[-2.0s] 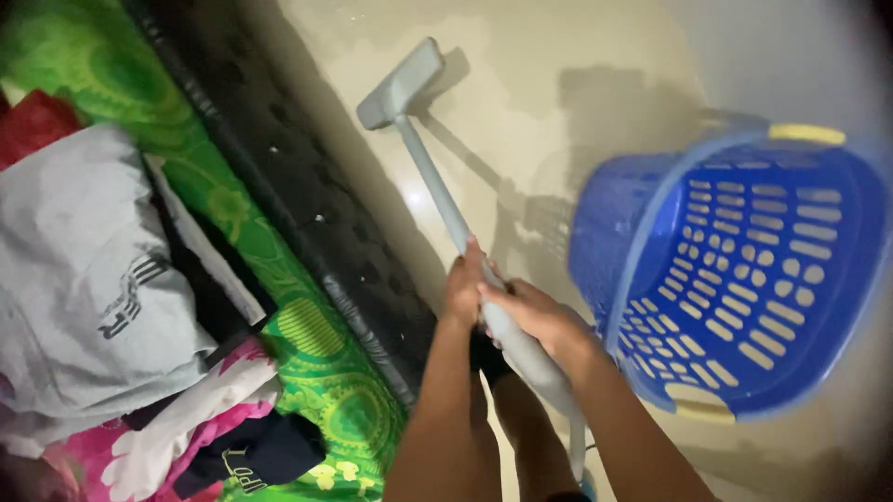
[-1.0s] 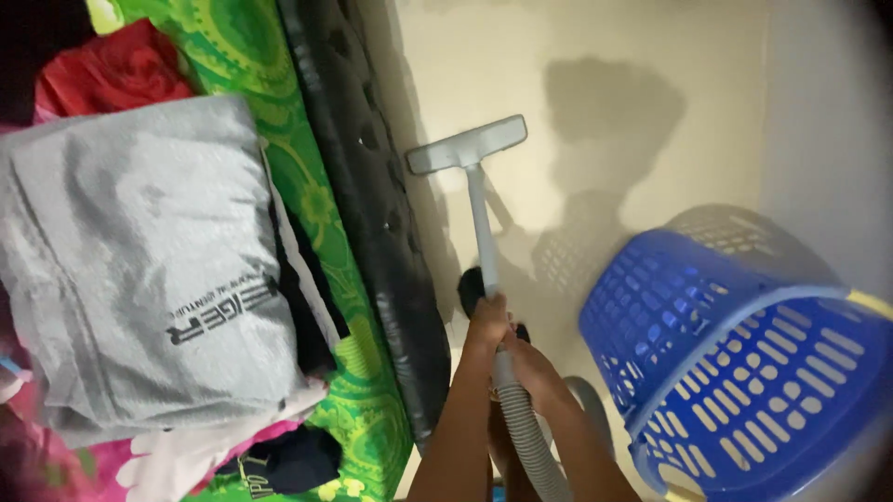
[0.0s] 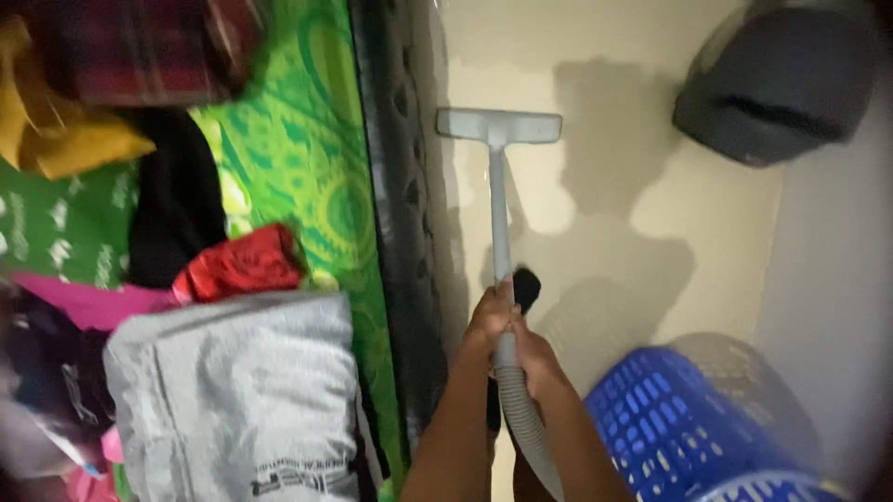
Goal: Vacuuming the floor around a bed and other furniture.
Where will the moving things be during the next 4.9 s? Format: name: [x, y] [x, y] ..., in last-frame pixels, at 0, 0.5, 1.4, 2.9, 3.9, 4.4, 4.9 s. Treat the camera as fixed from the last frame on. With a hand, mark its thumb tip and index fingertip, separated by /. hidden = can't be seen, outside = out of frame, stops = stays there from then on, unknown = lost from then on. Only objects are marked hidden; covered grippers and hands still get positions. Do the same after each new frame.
grey vacuum wand with floor nozzle and hose: [501, 240] [507, 150] [507, 24] outside [564, 16] [568, 0] [581, 101]
left hand: [507, 273]/[510, 293] [514, 186]/[518, 210] [517, 71]/[519, 106] [531, 30]/[530, 70] [576, 75]/[575, 111] [580, 62]/[561, 96] [585, 177]/[573, 180]
right hand: [515, 305]/[497, 336] [531, 211]/[506, 246] [535, 63]/[513, 109] [550, 33]/[534, 84] [615, 42]/[594, 91] [621, 33]/[596, 78] [625, 144]/[594, 181]

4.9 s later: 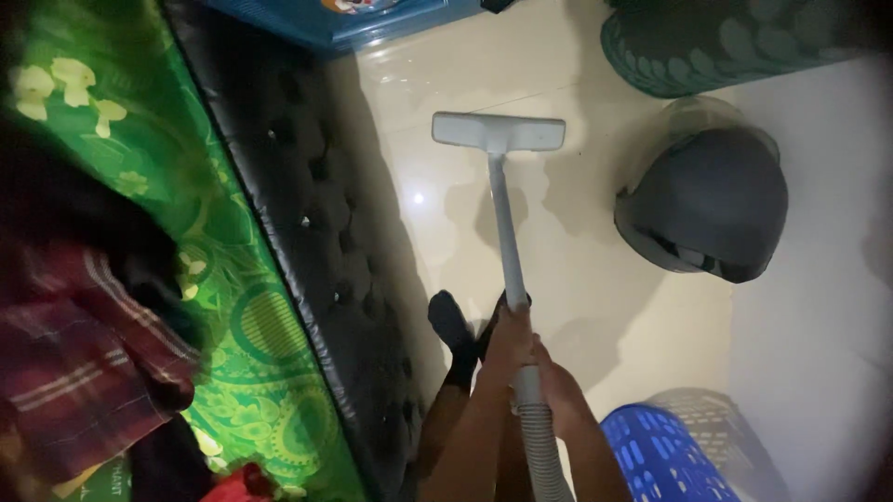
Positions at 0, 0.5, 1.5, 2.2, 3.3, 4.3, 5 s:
grey vacuum wand with floor nozzle and hose: [511, 262] [551, 219] [574, 132] [573, 159] [553, 140] [463, 218] [428, 212]
left hand: [528, 318]/[520, 314] [566, 257]/[563, 272] [582, 170]/[593, 195] [579, 178]/[600, 205] [567, 169]/[587, 196] [481, 240]/[507, 267] [443, 231]/[465, 255]
right hand: [539, 339]/[517, 369] [588, 287]/[567, 320] [618, 194]/[598, 227] [628, 225]/[596, 235] [601, 216]/[581, 231] [506, 293]/[492, 321] [457, 292]/[443, 317]

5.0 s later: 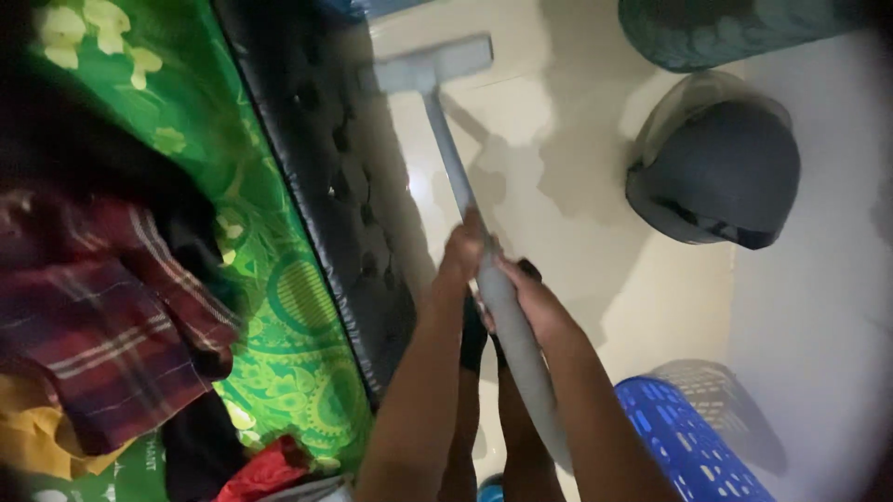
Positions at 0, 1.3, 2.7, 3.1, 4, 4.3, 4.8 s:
grey vacuum wand with floor nozzle and hose: [459, 181] [562, 189] [511, 248] [530, 190] [486, 214] [498, 295] [563, 384]
left hand: [470, 203]/[490, 227] [549, 205]/[528, 235] [515, 282]/[511, 297] [538, 230]/[541, 255] [518, 264]/[495, 235] [518, 322]/[525, 340] [583, 417]/[583, 435]
right hand: [496, 257]/[481, 283] [538, 248]/[503, 247] [532, 331]/[514, 359] [553, 246]/[540, 279] [518, 280]/[506, 292] [527, 384]/[524, 410] outside

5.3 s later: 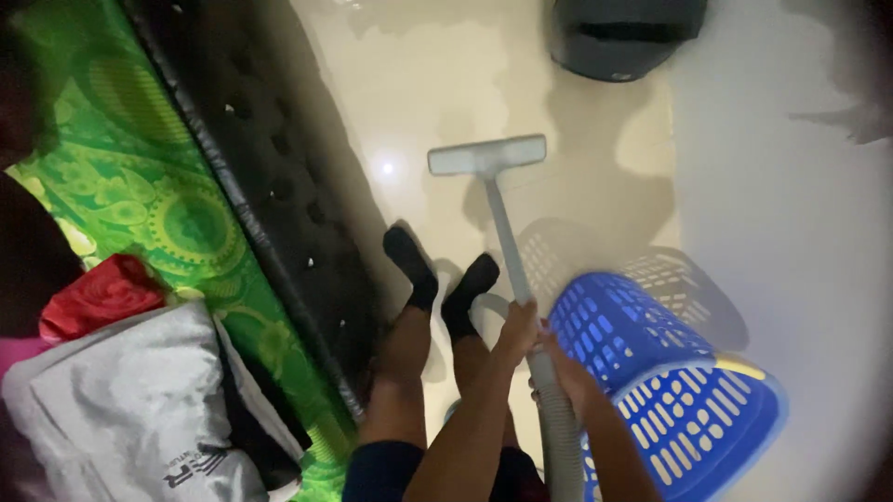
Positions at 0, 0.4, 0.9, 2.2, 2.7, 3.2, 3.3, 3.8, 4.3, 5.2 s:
grey vacuum wand with floor nozzle and hose: [515, 268] [509, 215] [496, 137] [409, 27] [411, 52] [479, 119] [491, 136] [489, 216] [458, 264] [528, 255]
left hand: [531, 299]/[529, 306] [529, 245]/[518, 252] [519, 174]/[506, 188] [456, 115]/[442, 101] [433, 129]/[429, 117] [493, 170]/[483, 190] [498, 186]/[485, 205] [471, 256]/[465, 245] [417, 283]/[428, 253] [478, 237]/[506, 222]
right hand: [542, 329]/[532, 347] [542, 279]/[536, 305] [529, 201]/[515, 235] [440, 40]/[442, 93] [448, 72]/[446, 123] [512, 164]/[496, 226] [514, 187]/[493, 237] [471, 268]/[429, 274] [421, 298]/[377, 283] [499, 258]/[493, 228]

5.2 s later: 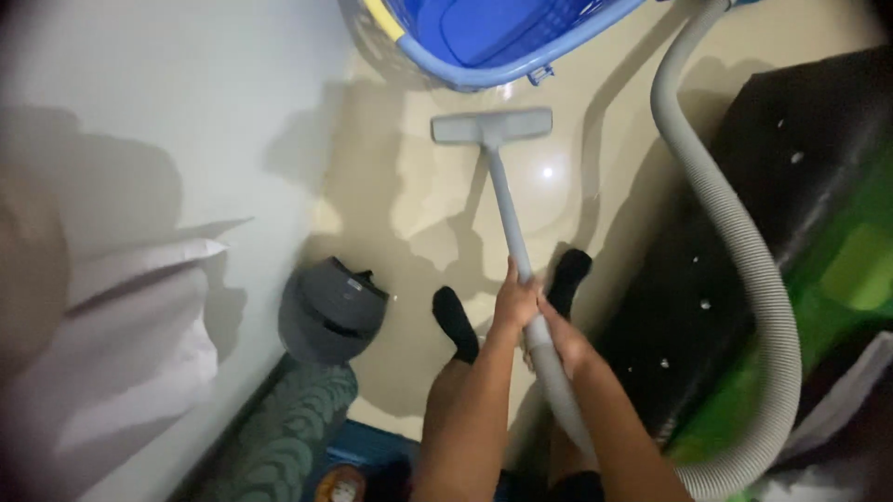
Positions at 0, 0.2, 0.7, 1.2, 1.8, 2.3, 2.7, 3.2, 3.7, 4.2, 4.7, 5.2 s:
grey vacuum wand with floor nozzle and hose: [513, 237] [492, 291] [493, 259] [487, 334] [458, 261] [434, 306] [424, 271] [443, 297] [411, 290] [405, 281] [403, 279] [404, 286]
dark grey motorcycle helmet: [333, 312] [333, 312] [333, 312] [333, 312] [333, 312] [333, 312] [333, 312] [333, 312] [333, 312] [326, 311] [328, 326] [364, 352]
left hand: [539, 279]/[507, 255] [511, 340]/[486, 312] [508, 298]/[485, 270] [510, 378]/[486, 353] [484, 297]/[457, 277] [462, 337]/[437, 323] [459, 296]/[436, 285] [473, 321]/[451, 313] [415, 306]/[412, 300] [385, 301]/[371, 279] [384, 325]/[377, 299] [413, 370]/[401, 370]
right hand: [540, 293]/[525, 325] [517, 365]/[496, 395] [509, 322]/[487, 342] [519, 416]/[501, 443] [480, 322]/[469, 349] [462, 357]/[465, 400] [458, 315]/[464, 349] [490, 340]/[502, 356] [445, 330]/[456, 358] [436, 328]/[455, 356] [438, 326]/[457, 354] [435, 321]/[456, 326]

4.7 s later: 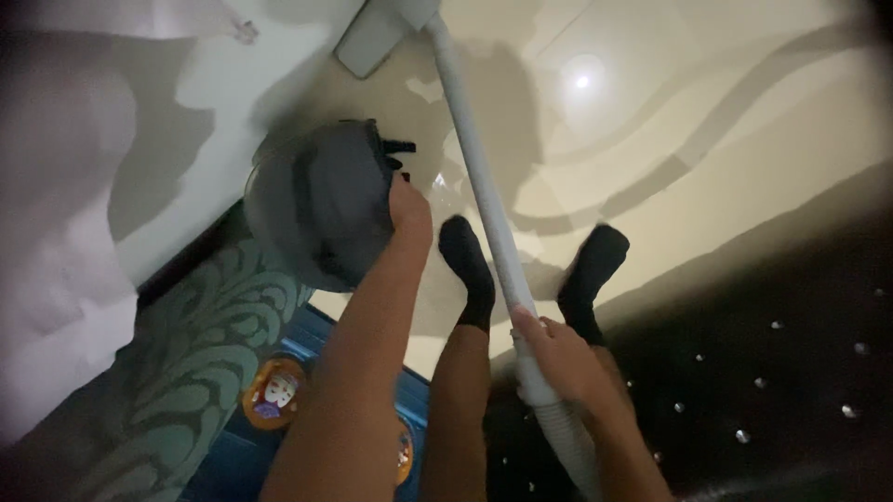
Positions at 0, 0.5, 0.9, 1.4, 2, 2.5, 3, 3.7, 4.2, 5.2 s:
grey vacuum wand with floor nozzle and hose: [487, 202] [511, 236] [560, 346] [567, 390] [477, 411] [400, 386] [379, 380] [370, 343] [449, 405] [474, 377]
dark grey motorcycle helmet: [325, 204] [374, 270] [447, 346] [462, 422] [434, 451] [405, 458] [394, 455] [388, 444] [399, 447] [413, 501]
left hand: [411, 237]/[410, 194] [437, 322]/[419, 315] [524, 385]/[491, 372] [542, 432]/[499, 431] [506, 442]/[474, 439] [479, 448]/[451, 433] [465, 438]/[441, 432] [457, 427]/[433, 409] [467, 427]/[449, 416] [472, 467]/[461, 453]
right hand: [525, 308]/[526, 347] [549, 324]/[558, 326] [619, 427]/[616, 426] [624, 463]/[626, 467] [516, 452]/[533, 471] [432, 410]/[449, 432] [421, 405]/[438, 431] [406, 363]/[426, 387] [498, 474]/[517, 489] [553, 440]/[559, 415]

